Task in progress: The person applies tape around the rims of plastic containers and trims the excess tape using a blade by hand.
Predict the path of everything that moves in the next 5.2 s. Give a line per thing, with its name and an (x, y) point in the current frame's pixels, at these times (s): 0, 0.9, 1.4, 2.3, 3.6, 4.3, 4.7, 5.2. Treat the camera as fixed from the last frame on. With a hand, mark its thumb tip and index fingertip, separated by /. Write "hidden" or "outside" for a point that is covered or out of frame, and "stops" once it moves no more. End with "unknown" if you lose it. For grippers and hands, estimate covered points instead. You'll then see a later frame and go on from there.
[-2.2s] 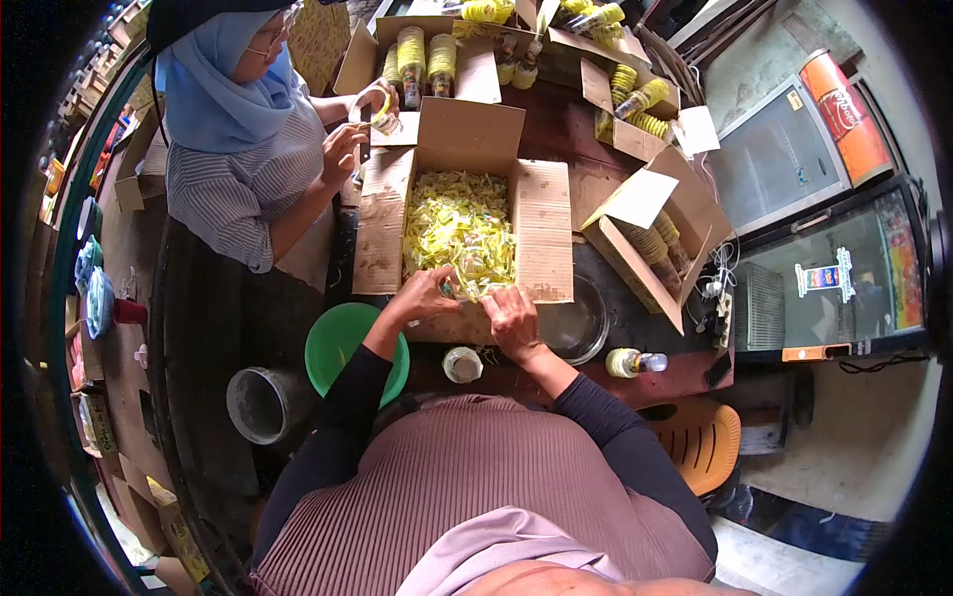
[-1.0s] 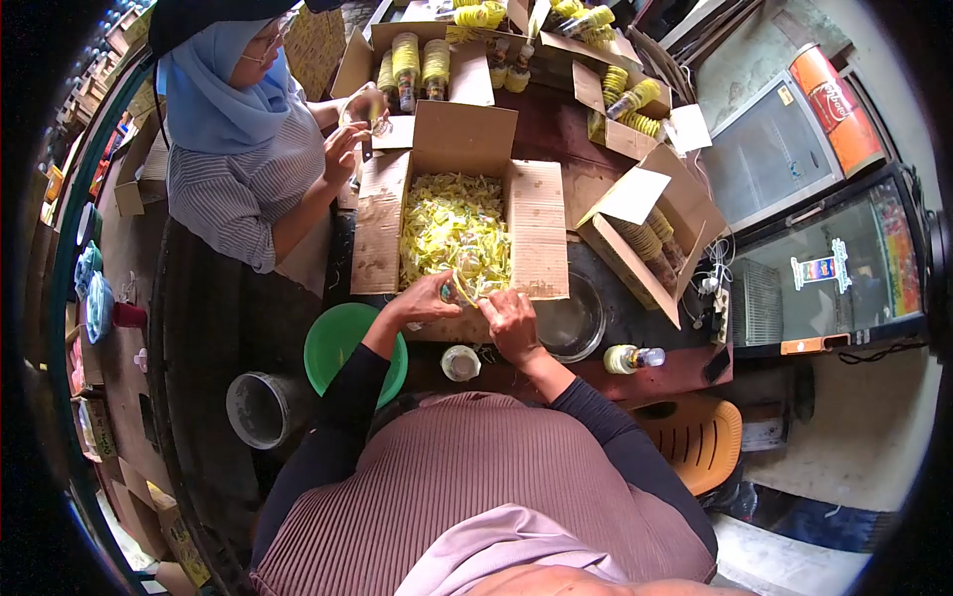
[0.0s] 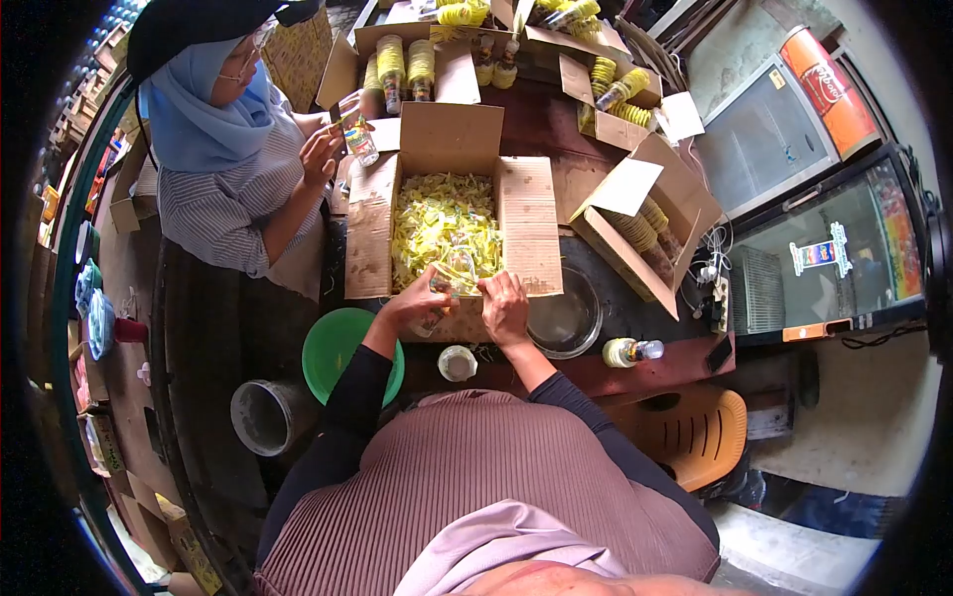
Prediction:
small metal blade: (471, 280) (475, 289) (479, 279) (483, 266) (492, 284) (500, 273) (504, 278) (494, 287)
right hand: (485, 286)/(481, 280) (489, 296)/(485, 287) (497, 289)/(494, 285) (493, 276)/(495, 273) (502, 290)/(500, 284) (510, 277)/(512, 276) (513, 289)/(516, 284) (500, 291)/(501, 285)

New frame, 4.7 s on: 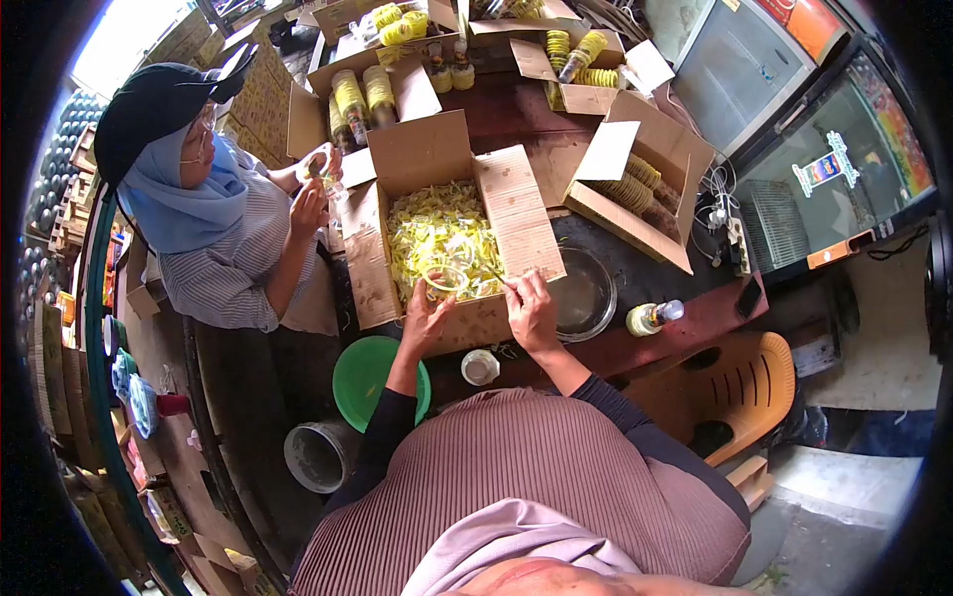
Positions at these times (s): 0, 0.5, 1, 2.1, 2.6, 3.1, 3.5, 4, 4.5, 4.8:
clear plastic cup with yellow rim: (442, 288) (451, 291) (451, 290) (471, 299) (477, 312) (474, 311) (469, 309) (455, 307) (446, 301) (444, 304)
small metal blade: (496, 276) (488, 286) (475, 278) (498, 278) (512, 278) (508, 274) (502, 268) (489, 267) (486, 276) (485, 283)
left hand: (454, 295)/(441, 272) (461, 293)/(450, 275) (452, 286)/(447, 273) (472, 312)/(467, 288) (487, 334)/(480, 302) (488, 331)/(474, 298) (481, 326)/(471, 300) (471, 331)/(458, 291) (460, 324)/(436, 283) (458, 318)/(427, 286)
right hand: (507, 284)/(509, 279) (495, 289)/(495, 284) (484, 282)/(484, 273) (501, 288)/(498, 283) (516, 293)/(512, 288) (510, 287)/(505, 282) (505, 281)/(501, 276) (493, 271)/(490, 268) (499, 282)/(494, 275) (502, 292)/(494, 283)

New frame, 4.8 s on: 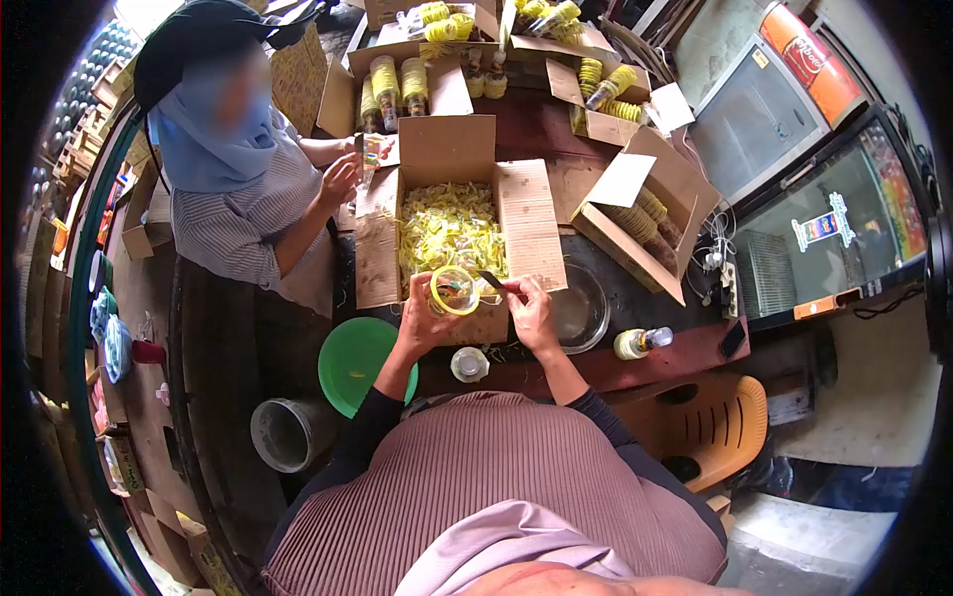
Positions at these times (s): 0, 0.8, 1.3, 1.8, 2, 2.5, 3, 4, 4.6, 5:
clear plastic cup with yellow rim: (453, 292) (434, 308) (445, 326) (466, 331) (476, 323) (481, 313) (428, 327) (432, 345) (466, 325) (472, 309)
small metal blade: (493, 280) (505, 359) (510, 381) (510, 381) (510, 381) (510, 381) (510, 381) (504, 376) (529, 315) (527, 296)
left hand: (464, 308)/(439, 272) (443, 323)/(427, 290) (454, 339)/(435, 305) (471, 343)/(452, 308) (479, 339)/(458, 305) (495, 325)/(478, 299) (456, 332)/(426, 316) (459, 349)/(428, 324) (486, 335)/(457, 303) (493, 317)/(467, 289)
right hand: (509, 290)/(503, 281) (512, 350)/(519, 342) (485, 286)/(485, 271) (481, 309)/(484, 309) (485, 303)/(492, 303) (502, 295)/(509, 290) (541, 338)/(534, 329) (518, 375)/(518, 372) (539, 326)/(540, 322) (539, 311)/(539, 296)

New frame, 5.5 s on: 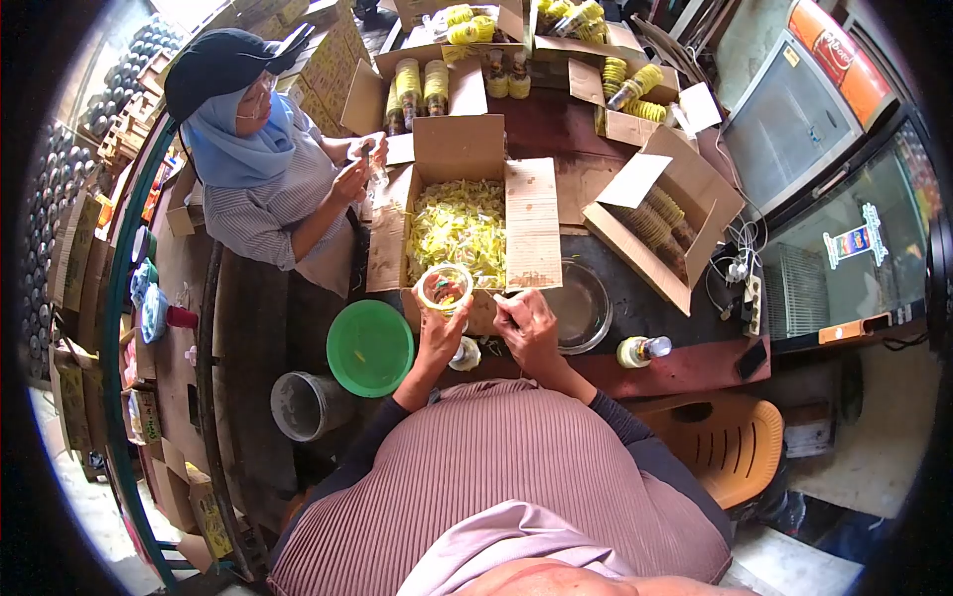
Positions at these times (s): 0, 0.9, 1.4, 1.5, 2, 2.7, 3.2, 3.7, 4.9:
clear plastic cup with yellow rim: (445, 291) (465, 289) (455, 285) (462, 288) (452, 279) (446, 269) (448, 269) (450, 263) (470, 272)
small metal blade: (496, 297) (496, 282) (496, 288) (495, 284) (494, 285) (490, 257) (481, 267) (495, 257) (496, 256)
left hand: (467, 298)/(437, 273) (482, 299)/(459, 272) (475, 291)/(450, 265) (480, 295)/(457, 268) (468, 286)/(452, 260) (458, 275)/(447, 251) (456, 271)/(448, 248) (464, 273)/(453, 241) (468, 282)/(472, 256)
right hand: (500, 311)/(502, 300) (496, 285)/(498, 275) (501, 297)/(503, 291) (501, 292)/(502, 284) (499, 292)/(501, 283) (498, 274)/(499, 263) (487, 277)/(486, 263) (501, 265)/(503, 256) (513, 276)/(515, 269)

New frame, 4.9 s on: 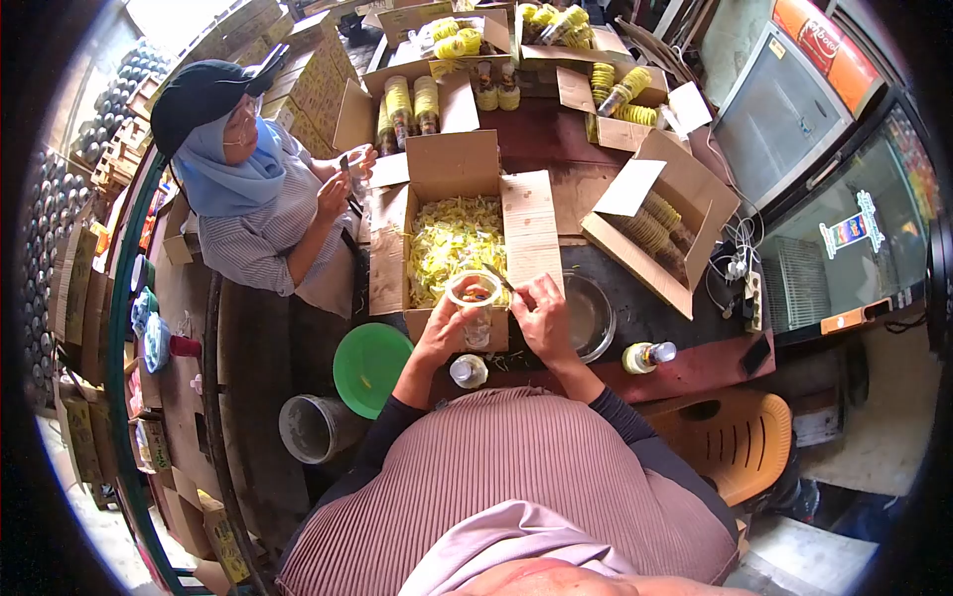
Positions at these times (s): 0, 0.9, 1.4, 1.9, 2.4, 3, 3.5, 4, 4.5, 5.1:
clear plastic cup with yellow rim: (474, 294) (464, 287) (473, 283) (484, 290) (464, 295) (449, 301) (420, 318) (427, 312) (444, 329) (462, 332)
small metal blade: (499, 277) (502, 285) (494, 258) (509, 277) (502, 300) (500, 265) (508, 288) (533, 305) (501, 305) (491, 316)
left hand: (473, 305)/(474, 277) (477, 294)/(465, 271) (483, 293)/(470, 263) (488, 299)/(484, 272) (466, 300)/(464, 278) (456, 309)/(451, 282) (428, 325)/(417, 296) (434, 326)/(429, 292) (457, 346)/(446, 310) (466, 346)/(456, 312)
right hand: (517, 295)/(518, 288) (510, 294)/(511, 288) (509, 276)/(511, 270) (512, 284)/(514, 278) (511, 309)/(514, 302) (513, 288)/(517, 284) (514, 295)/(517, 290) (538, 314)/(541, 308) (511, 315)/(512, 311) (508, 327)/(503, 318)

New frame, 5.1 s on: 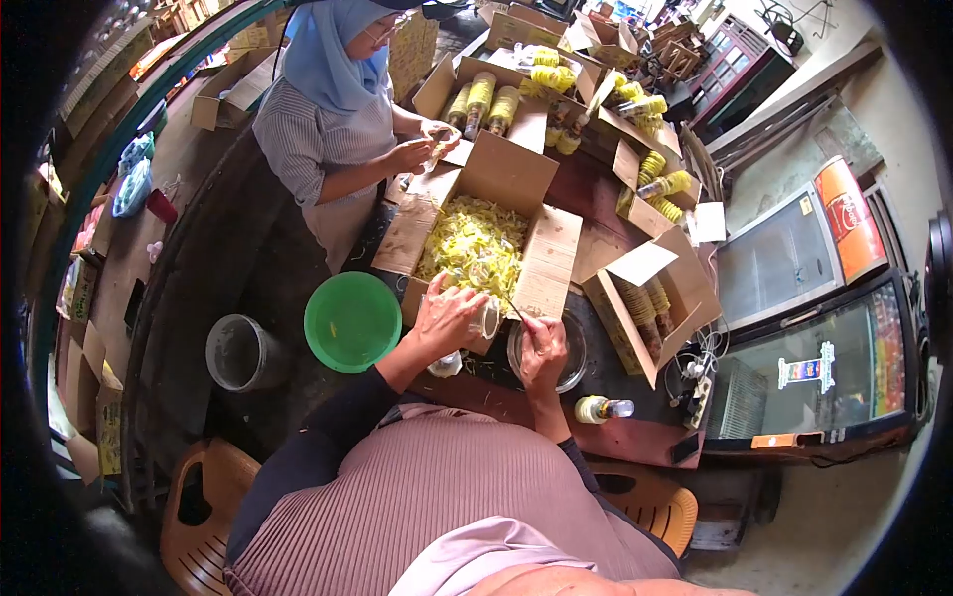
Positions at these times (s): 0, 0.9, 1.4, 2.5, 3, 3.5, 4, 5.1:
clear plastic cup with yellow rim: (479, 314) (484, 329) (502, 319) (488, 315) (484, 291) (493, 281) (501, 278) (475, 277)
small metal blade: (515, 310) (525, 315) (527, 314) (523, 319) (542, 307) (538, 320) (536, 309) (518, 317)
left hand: (477, 329)/(484, 294) (487, 327)/(494, 319) (500, 319)/(519, 306) (508, 330)/(479, 294) (489, 283)/(475, 261) (499, 270)/(489, 253) (515, 275)/(498, 251) (489, 262)/(473, 243)
right hand: (525, 326)/(526, 315) (533, 330)/(534, 322) (528, 327)/(526, 319) (524, 331)/(522, 324) (548, 322)/(551, 315) (538, 330)/(545, 320) (536, 316)/(540, 309) (517, 324)/(520, 314)

